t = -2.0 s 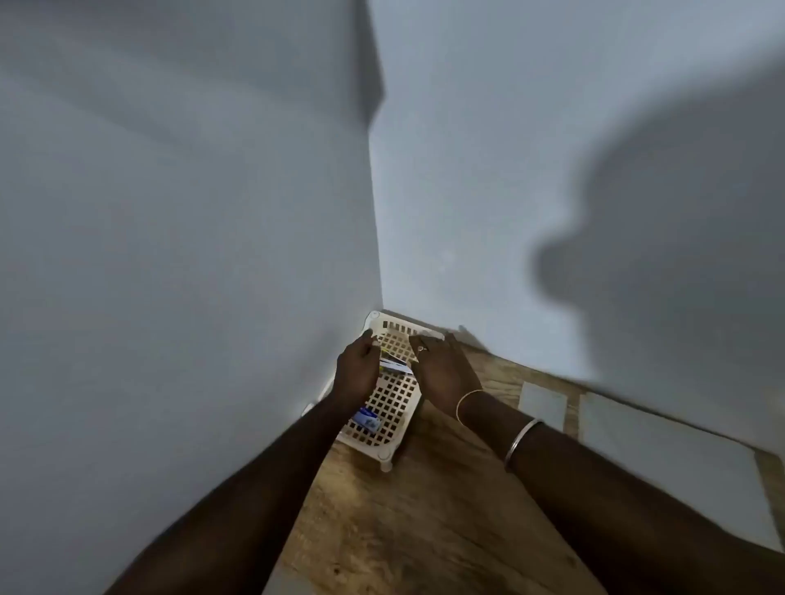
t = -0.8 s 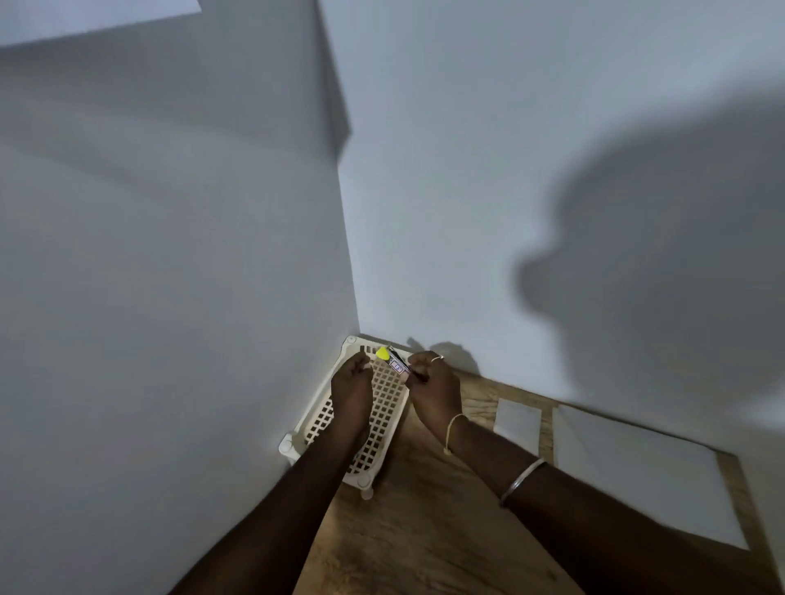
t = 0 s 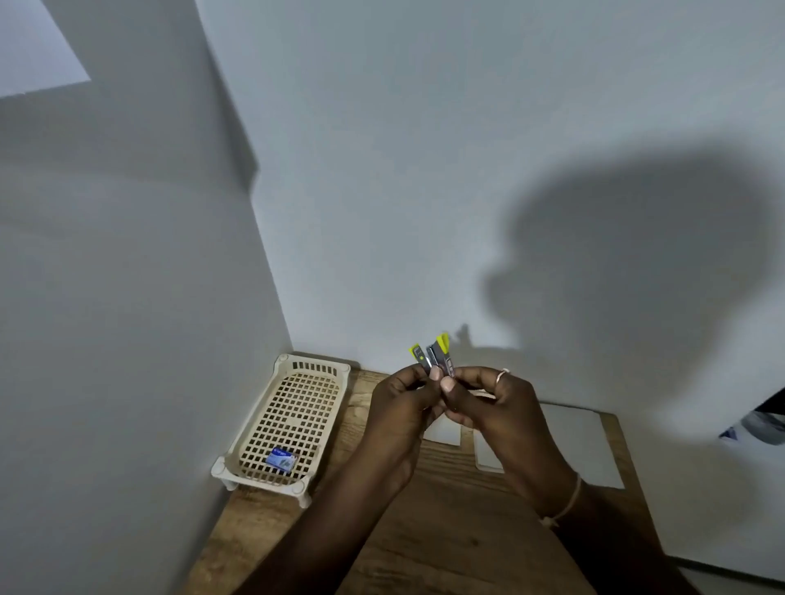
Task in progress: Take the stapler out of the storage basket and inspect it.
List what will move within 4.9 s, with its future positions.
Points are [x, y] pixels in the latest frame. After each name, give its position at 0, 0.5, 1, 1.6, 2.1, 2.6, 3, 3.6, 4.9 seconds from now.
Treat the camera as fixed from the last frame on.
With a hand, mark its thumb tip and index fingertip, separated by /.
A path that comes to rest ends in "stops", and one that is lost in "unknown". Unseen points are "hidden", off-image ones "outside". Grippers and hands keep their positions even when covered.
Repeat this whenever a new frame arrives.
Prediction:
metal stapler with yellow tips: [435, 359] [465, 369] [481, 372] [485, 378] [474, 381] [469, 389] [470, 397] [448, 362] [450, 359]
left hand: [444, 376]/[455, 372] [456, 375]/[467, 366] [456, 335]/[470, 333] [468, 337]/[487, 323] [458, 341]/[474, 332] [453, 362]/[470, 345] [451, 377]/[463, 356] [436, 338]/[454, 316] [444, 340]/[465, 318]
right hand: [445, 382]/[440, 377] [476, 387]/[483, 376] [479, 396]/[498, 379] [493, 300]/[484, 288] [477, 319]/[459, 320] [486, 356]/[465, 349] [466, 363]/[462, 358] [462, 382]/[457, 387] [486, 353]/[480, 345]

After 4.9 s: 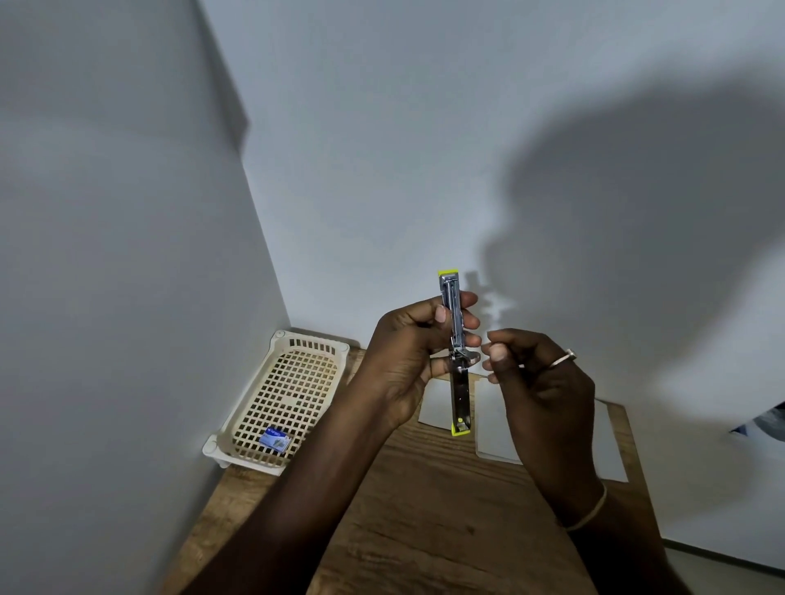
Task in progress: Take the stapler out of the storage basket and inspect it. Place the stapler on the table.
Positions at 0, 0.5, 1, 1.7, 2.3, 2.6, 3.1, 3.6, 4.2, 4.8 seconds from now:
metal stapler with yellow tips: [457, 353] [458, 417] [435, 455] [457, 413] [423, 405] [423, 418] [427, 451] [429, 462] [447, 471] [456, 483]
left hand: [451, 329]/[477, 307] [469, 363]/[479, 376] [451, 412]/[455, 430] [468, 375]/[461, 389] [423, 366]/[434, 376] [424, 383]/[435, 394] [423, 418]/[436, 428] [420, 429]/[432, 439] [430, 443]/[444, 453] [443, 453]/[432, 456]
right hand: [499, 347]/[493, 338] [483, 351]/[449, 360] [446, 416]/[429, 415] [459, 381]/[448, 381] [462, 433]/[460, 445] [528, 500]/[528, 501] [542, 532]/[532, 525] [527, 516]/[525, 504] [451, 526]/[452, 522] [473, 523]/[477, 521]

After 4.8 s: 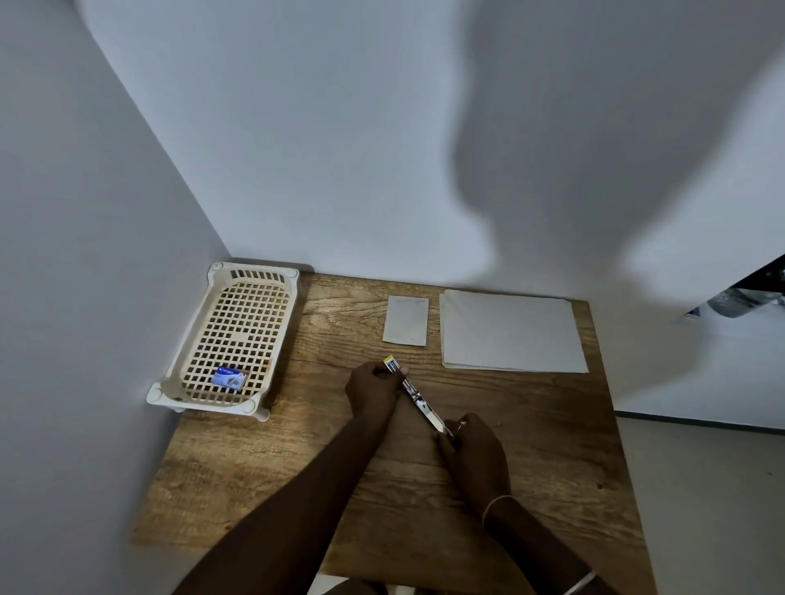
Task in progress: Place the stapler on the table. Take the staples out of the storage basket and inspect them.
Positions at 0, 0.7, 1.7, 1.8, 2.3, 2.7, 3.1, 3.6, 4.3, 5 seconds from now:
small blue staple box: [227, 378] [227, 378] [223, 379] [221, 378] [228, 372] [234, 343] [237, 325] [262, 309] [343, 303] [355, 305]
left hand: [408, 369]/[398, 373] [413, 369]/[393, 375] [202, 380]/[209, 365] [203, 382]/[205, 363] [221, 374]/[216, 362] [221, 352]/[217, 344] [234, 335]/[225, 326] [262, 312]/[247, 304] [335, 299]/[333, 295] [348, 302]/[346, 298]
right hand: [440, 430]/[445, 426] [440, 437]/[444, 437] [239, 373]/[242, 354] [241, 376]/[241, 360] [240, 372]/[243, 366] [249, 352]/[248, 328] [249, 337]/[255, 309] [275, 324]/[285, 294] [367, 325]/[372, 301] [392, 320]/[383, 313]

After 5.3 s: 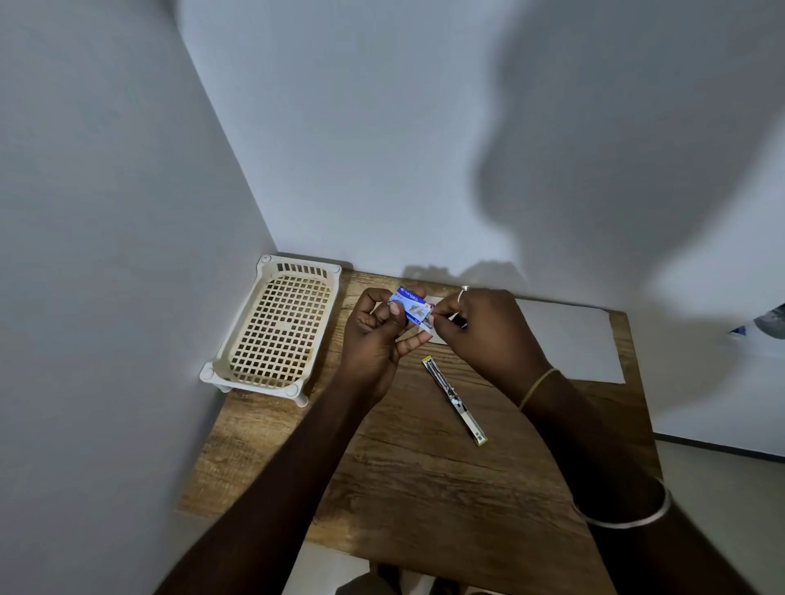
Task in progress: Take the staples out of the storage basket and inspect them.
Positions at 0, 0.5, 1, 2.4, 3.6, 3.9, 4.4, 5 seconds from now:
small blue staple box: [411, 305] [411, 314] [406, 316] [404, 310] [417, 322] [394, 329] [301, 328] [282, 350]
silver strip of staples: hidden hidden hidden [436, 314] [459, 324] [443, 330] hidden hidden
left hand: [404, 301]/[400, 302] [407, 308]/[402, 312] [401, 314]/[396, 315] [393, 304]/[398, 307] [408, 324]/[413, 314] [389, 328]/[387, 326] [286, 325]/[290, 326] [269, 355]/[270, 353]
right hand: [440, 316]/[430, 316] [428, 327]/[443, 327] [432, 333]/[443, 335] [417, 323]/[428, 310] [414, 340]/[428, 323] [399, 341]/[412, 331] [308, 338]/[316, 330] [291, 352]/[301, 345]

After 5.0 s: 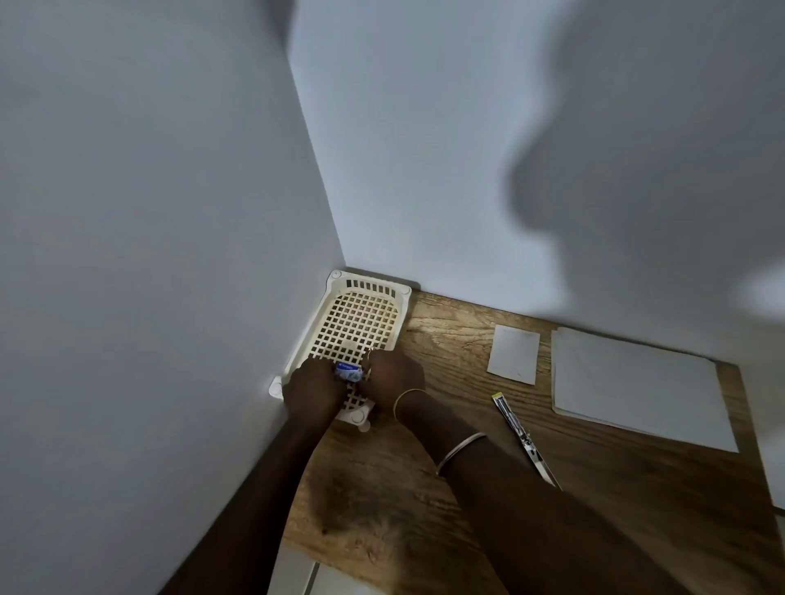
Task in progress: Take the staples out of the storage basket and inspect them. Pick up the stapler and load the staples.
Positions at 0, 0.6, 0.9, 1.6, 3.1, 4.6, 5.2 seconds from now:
metal stapler with yellow tips: [526, 440] [526, 440] [526, 440] [526, 440] [511, 414] [549, 400] [576, 410]
left hand: [336, 376]/[336, 373] [412, 358]/[417, 342] [471, 396]/[478, 385] [481, 431]/[491, 422] [476, 421]/[484, 413] [529, 389]/[550, 388] [543, 365]/[567, 371]
right hand: [358, 375]/[367, 368] [471, 353]/[465, 347] [532, 386]/[538, 384] [509, 407]/[520, 408] [507, 418]/[517, 421] [536, 403]/[542, 409] [617, 373]/[567, 363]

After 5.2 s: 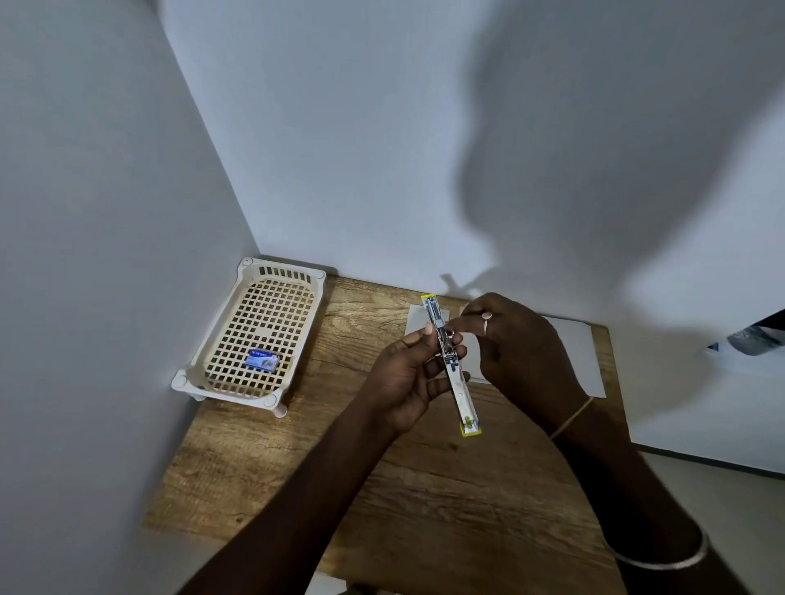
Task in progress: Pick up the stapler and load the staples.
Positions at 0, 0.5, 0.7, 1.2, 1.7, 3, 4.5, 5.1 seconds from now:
metal stapler with yellow tips: [451, 363] [457, 372] [459, 376] [453, 372] [458, 377] [446, 371] [449, 325] [450, 326]
left hand: [434, 330]/[454, 334] [444, 336]/[463, 337] [447, 340]/[466, 343] [441, 338]/[461, 342] [445, 347]/[463, 350] [435, 343]/[451, 344] [461, 350]/[469, 339] [457, 345]/[464, 337]
right hand: [489, 330]/[451, 325] [496, 340]/[457, 332] [498, 341]/[455, 331] [468, 328]/[459, 309] [456, 334]/[449, 344] [435, 335]/[432, 348] [450, 317]/[437, 321] [454, 315]/[433, 318]

